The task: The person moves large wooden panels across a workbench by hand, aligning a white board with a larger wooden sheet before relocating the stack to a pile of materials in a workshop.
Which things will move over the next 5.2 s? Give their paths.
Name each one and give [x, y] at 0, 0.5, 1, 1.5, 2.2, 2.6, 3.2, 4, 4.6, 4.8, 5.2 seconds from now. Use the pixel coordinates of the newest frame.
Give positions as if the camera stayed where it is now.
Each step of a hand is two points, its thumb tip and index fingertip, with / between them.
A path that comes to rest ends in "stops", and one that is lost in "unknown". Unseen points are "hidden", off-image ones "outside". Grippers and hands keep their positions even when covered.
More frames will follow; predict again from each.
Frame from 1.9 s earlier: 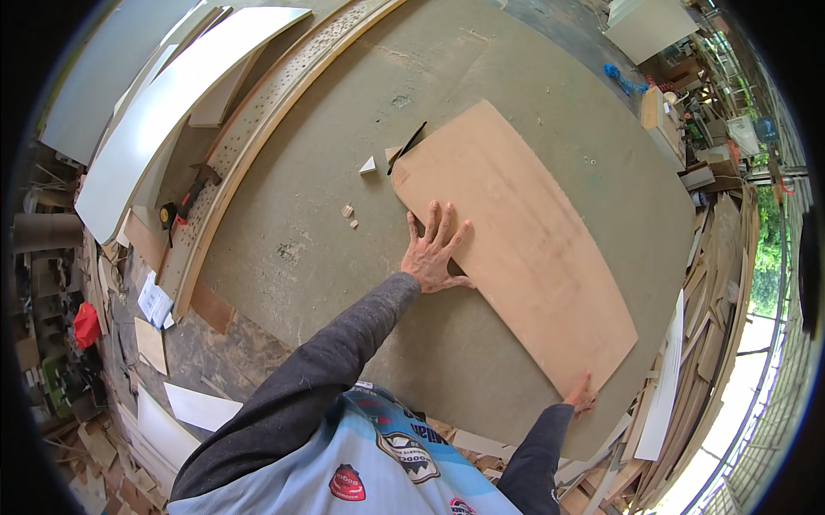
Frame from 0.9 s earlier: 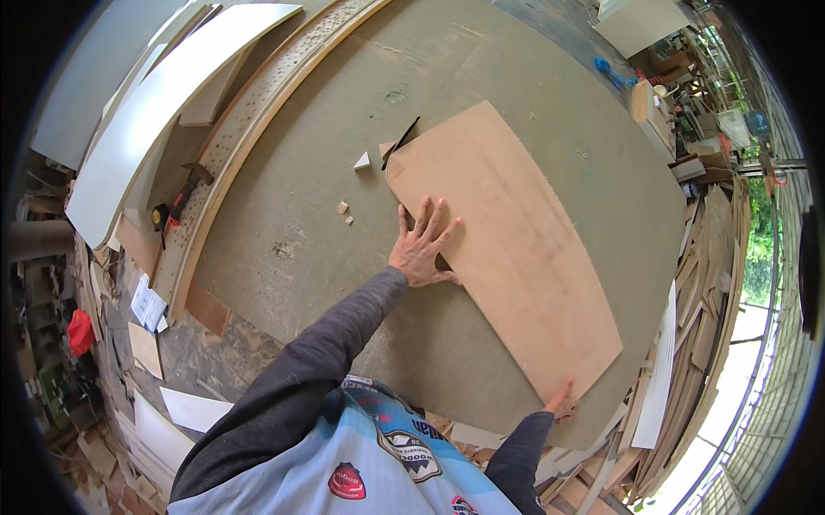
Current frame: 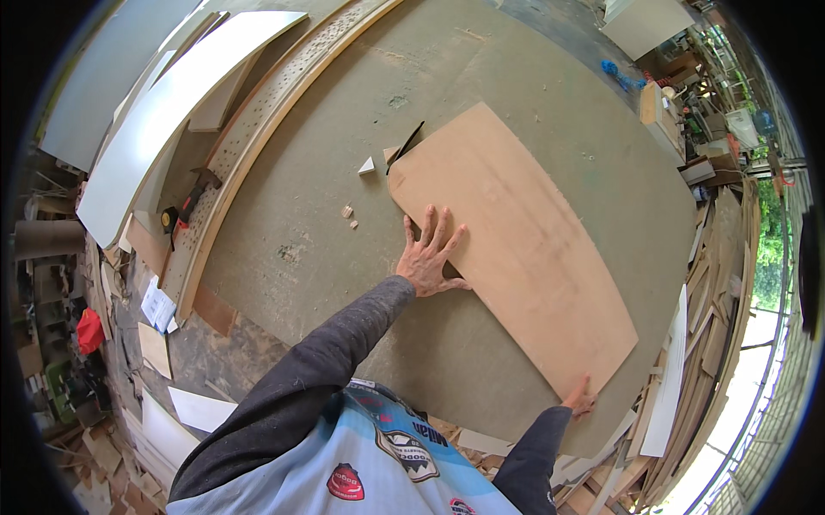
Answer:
light brown plywood panel: [522, 248] [522, 248] [520, 256] [516, 264] [514, 270] [516, 261] [519, 254] [514, 266] [510, 276] [508, 280] [504, 281]
right hand: [586, 375]/[595, 395] [586, 375]/[594, 397] [575, 387]/[583, 410] [562, 399]/[569, 424] [551, 407]/[556, 432] [571, 391]/[579, 413] [579, 381]/[586, 404] [555, 405]/[561, 429] [541, 415]/[545, 440] [534, 419]/[539, 445] [525, 425]/[528, 450]

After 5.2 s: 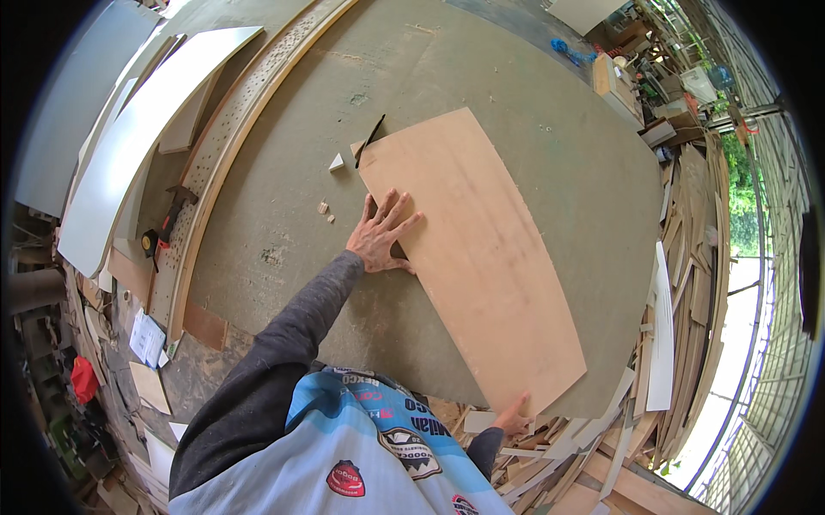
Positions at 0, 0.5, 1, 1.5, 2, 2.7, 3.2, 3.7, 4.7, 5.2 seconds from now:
light brown plywood panel: [481, 259] [472, 268] [508, 293] [536, 305] [537, 295] [541, 331] [544, 337] [537, 331] [561, 334] [556, 275]
right hand: [526, 394]/[534, 419] [506, 405]/[512, 433] [541, 413]/[541, 433] [584, 367]/[592, 367] [578, 381]/[576, 400] [556, 384]/[562, 401] [526, 365]/[543, 365] [518, 362]/[544, 361] [527, 404]/[521, 401] [520, 394]/[518, 397]

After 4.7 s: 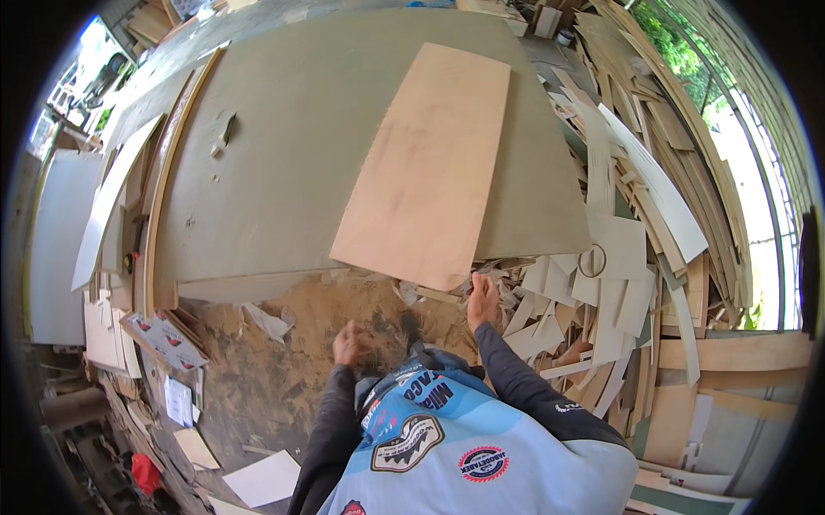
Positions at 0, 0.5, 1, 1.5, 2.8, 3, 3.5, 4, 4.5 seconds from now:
light brown plywood panel: [431, 164] [391, 112] stops
left hand: [351, 325]/[360, 334] [328, 437]/[338, 441] [315, 457]/[325, 455] [263, 461]/[270, 460] [146, 425]/[149, 426] [129, 402]/[132, 403] [96, 333]/[98, 337] [93, 250]/[95, 252] [112, 185]/[114, 186]
right hand: [476, 271]/[471, 274] [464, 266]/[471, 274] [305, 357]/[313, 357] [221, 348]/[226, 344] [123, 343]/[127, 342] [94, 321]/[97, 322] [90, 283]/[92, 284] [102, 223]/[101, 221] [104, 167]/[104, 166]

